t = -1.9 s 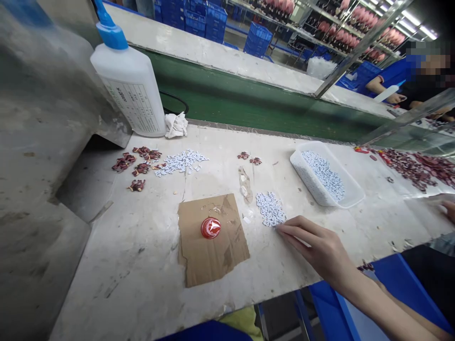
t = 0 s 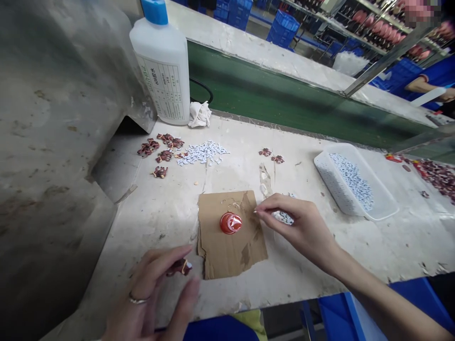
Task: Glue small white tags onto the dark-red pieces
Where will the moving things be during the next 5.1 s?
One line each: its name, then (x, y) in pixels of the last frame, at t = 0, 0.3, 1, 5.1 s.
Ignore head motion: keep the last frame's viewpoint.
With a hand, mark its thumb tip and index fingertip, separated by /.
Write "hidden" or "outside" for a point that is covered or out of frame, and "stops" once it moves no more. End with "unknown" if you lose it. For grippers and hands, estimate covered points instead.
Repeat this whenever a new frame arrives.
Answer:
small white tag: (255, 210) (244, 220) (243, 224) hidden
right hand: (262, 212)/(257, 215) (249, 222)/(242, 224) (253, 229)/(246, 231) (265, 230)/(261, 230)

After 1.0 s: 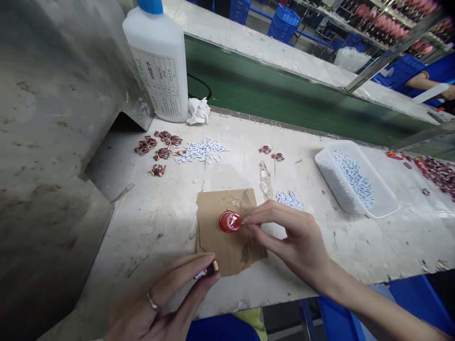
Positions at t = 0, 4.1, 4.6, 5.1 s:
small white tag: hidden (263, 229) (243, 220) (246, 232)
right hand: (252, 228)/(245, 230) (265, 229)/(260, 229) (252, 222)/(245, 224) (254, 235)/(247, 239)

